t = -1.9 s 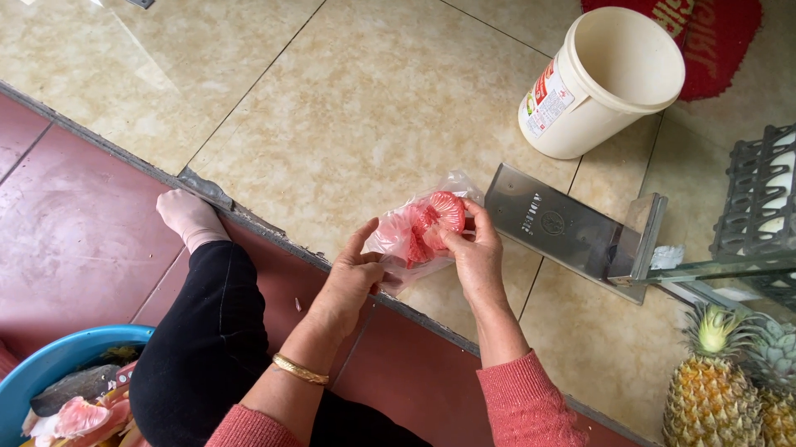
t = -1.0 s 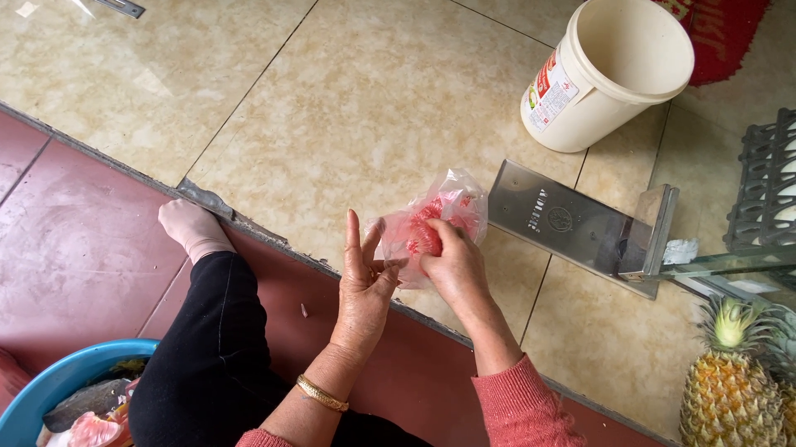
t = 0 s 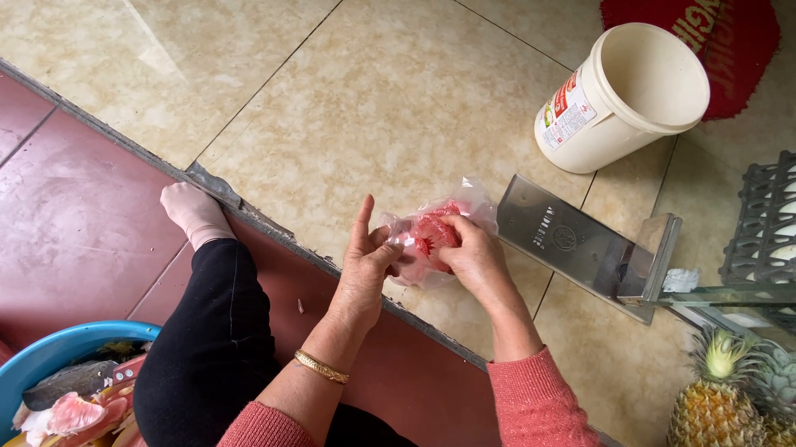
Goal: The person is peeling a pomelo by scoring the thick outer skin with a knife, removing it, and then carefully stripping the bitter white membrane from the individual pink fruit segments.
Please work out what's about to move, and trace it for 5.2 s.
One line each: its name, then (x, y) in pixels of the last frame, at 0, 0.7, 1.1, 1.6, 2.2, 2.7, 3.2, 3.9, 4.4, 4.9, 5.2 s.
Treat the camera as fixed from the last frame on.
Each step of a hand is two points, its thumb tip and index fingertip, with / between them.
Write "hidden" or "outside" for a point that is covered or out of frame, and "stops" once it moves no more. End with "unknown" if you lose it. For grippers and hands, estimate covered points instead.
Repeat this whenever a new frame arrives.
clear plastic bag of pomelo flesh: (429, 233) (438, 236) (447, 238) (451, 239) (338, 301) stops
small dark-bladed knife with brown handle: hidden hidden hidden outside outside outside (20, 432) outside outside outside outside
left hand: (397, 250)/(366, 201) (403, 254)/(377, 201) (399, 250)/(375, 195) (392, 235)/(371, 201) outside outside outside outside outside outside outside
right hand: (441, 255)/(438, 222) (447, 236)/(463, 206) (508, 214)/(515, 173) (518, 229)/(529, 198) (39, 407)/(8, 391) outside/(141, 443) outside/(61, 438) outside outside outside outside

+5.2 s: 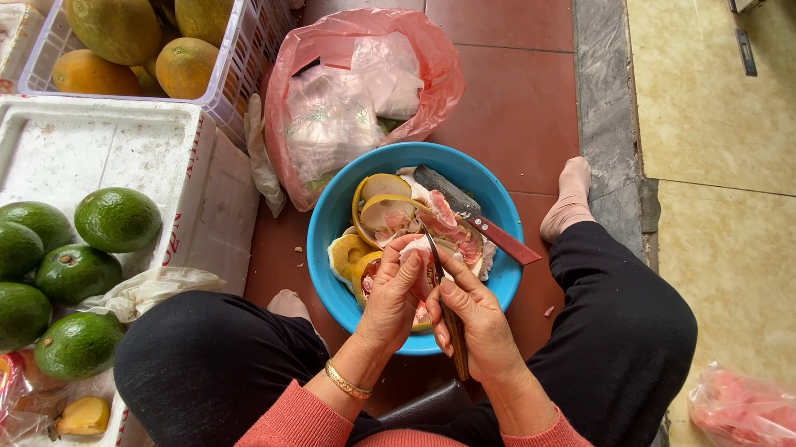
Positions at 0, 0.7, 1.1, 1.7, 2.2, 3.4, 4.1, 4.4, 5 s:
pink pomelo segment with pith: (419, 262) (420, 271) (426, 270) (424, 270) (418, 258) (410, 271) (389, 250) (396, 252) (404, 269)
small dark-bladed knife with brown handle: (448, 302) (449, 302) (453, 302) (454, 299) (432, 310) stops
left hand: (413, 257)/(418, 238) (412, 259)/(427, 244) (430, 271)/(435, 243) (421, 261)/(427, 243) (422, 264)/(415, 239) (398, 254)/(403, 238) (383, 241)/(372, 237) (378, 237)/(369, 237) (408, 246)/(406, 248)
right hand: (446, 283)/(432, 249) (451, 283)/(439, 262) (459, 282)/(446, 264) (463, 273)/(453, 252) (449, 261)/(449, 249) (439, 275)/(448, 263) (402, 293)/(402, 290) (421, 281)/(415, 280) (449, 245)/(454, 247)

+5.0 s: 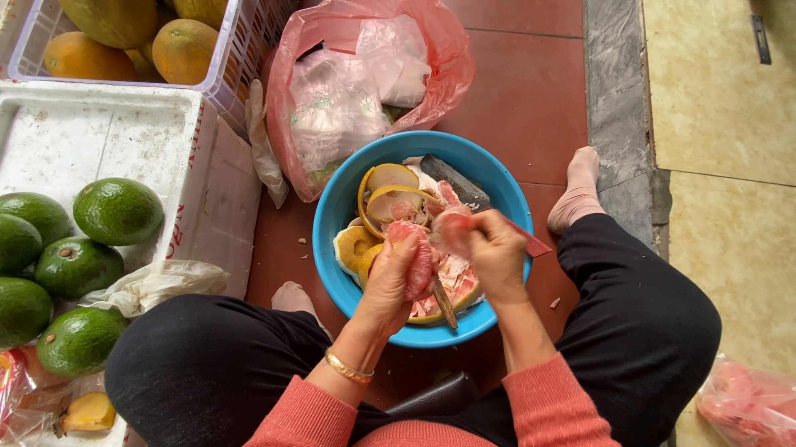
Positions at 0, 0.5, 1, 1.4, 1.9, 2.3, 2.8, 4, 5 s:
pink pomelo segment with pith: (412, 257) (414, 245) (419, 252) (423, 243) (425, 260) (428, 261) (431, 265) (416, 253) (404, 248)
left hand: (416, 233)/(414, 236) (404, 220)/(418, 208) (408, 225)/(423, 222) (397, 223)/(404, 219) (419, 234)/(426, 226) (422, 238)/(428, 230) (425, 239)/(437, 231) (416, 235)/(410, 219) (385, 220)/(404, 224)
right hand: (456, 233)/(462, 235) (428, 252)/(433, 225) (440, 238)/(450, 222) (442, 244)/(446, 227) (468, 245)/(465, 233) (451, 249)/(448, 244) (451, 255)/(448, 249) (427, 282)/(427, 277) (475, 254)/(470, 251)

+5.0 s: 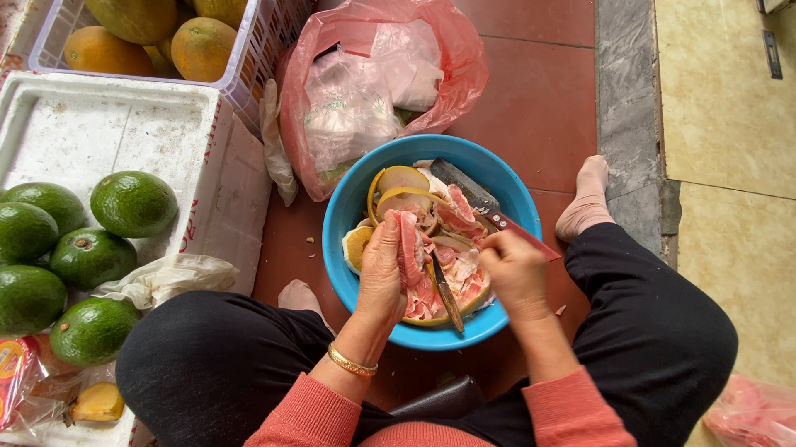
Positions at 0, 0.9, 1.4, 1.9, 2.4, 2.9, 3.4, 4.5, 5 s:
pink pomelo segment with pith: (408, 247) (424, 249) (437, 265) (389, 239) (408, 241) (431, 248) (436, 256) (438, 259) (426, 255)
left hand: (389, 219)/(409, 223) (400, 219)/(412, 227) (435, 242)/(441, 240) (364, 213)/(386, 204) (371, 223)/(400, 205) (422, 239)/(421, 216) (432, 245)/(431, 221) (431, 245)/(431, 222) (416, 240)/(421, 223)
right hand: (478, 255)/(473, 251) (459, 253)/(462, 251) (451, 243)/(449, 238) (459, 260)/(457, 260) (418, 261)/(433, 240) (444, 250)/(443, 243) (454, 251)/(453, 247) (458, 253)/(455, 249) (453, 259)/(452, 259)

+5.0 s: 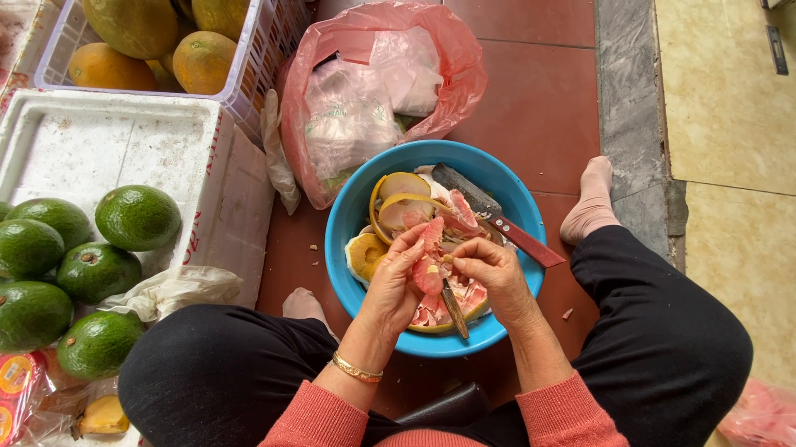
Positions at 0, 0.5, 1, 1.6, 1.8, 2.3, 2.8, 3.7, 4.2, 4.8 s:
pink pomelo segment with pith: (428, 257) (431, 250) (423, 254) (418, 252) (419, 247) (430, 252) (406, 250) (377, 217) (400, 213) (414, 217)
small dark-bladed knife with brown handle: (450, 302) (450, 302) (450, 302) (450, 302) (450, 302) (450, 302) (450, 302) (432, 304) outside outside
left hand: (418, 242)/(422, 225) (424, 242)/(421, 218) (414, 239)/(415, 214) (408, 235)/(408, 210) (403, 232)/(411, 212) (414, 240)/(423, 222) (382, 219)/(403, 207) (330, 179)/(375, 186) (361, 171)/(412, 183) (376, 187)/(420, 192)
right hand: (455, 260)/(454, 260) (456, 261)/(453, 255) (439, 268)/(440, 268) (455, 258)/(456, 262) (469, 255)/(463, 248) (438, 262)/(436, 234) (444, 255)/(448, 229) (491, 289)/(479, 231) (492, 330)/(480, 248) (415, 318)/(411, 258)

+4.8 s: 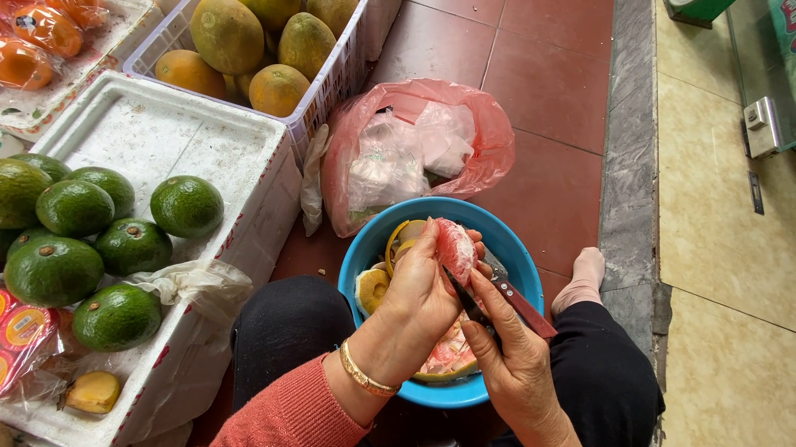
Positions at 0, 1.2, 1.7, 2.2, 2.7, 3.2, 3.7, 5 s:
small dark-bladed knife with brown handle: (475, 313) (461, 308) (459, 306) (500, 303) (475, 316) (472, 300) stops
left hand: (428, 219)/(466, 231) (420, 226)/(450, 234) (416, 226)/(443, 232) (427, 221)/(452, 231) (427, 223)/(449, 230) (431, 224)/(456, 236) (441, 228)/(457, 233) (432, 228)/(445, 231)
right hand: (462, 330)/(471, 278) (456, 330)/(458, 280) (453, 328)/(453, 282) (507, 305)/(497, 273) (467, 339)/(477, 281) (456, 323)/(470, 271) (462, 324)/(476, 271) (456, 324)/(471, 275)

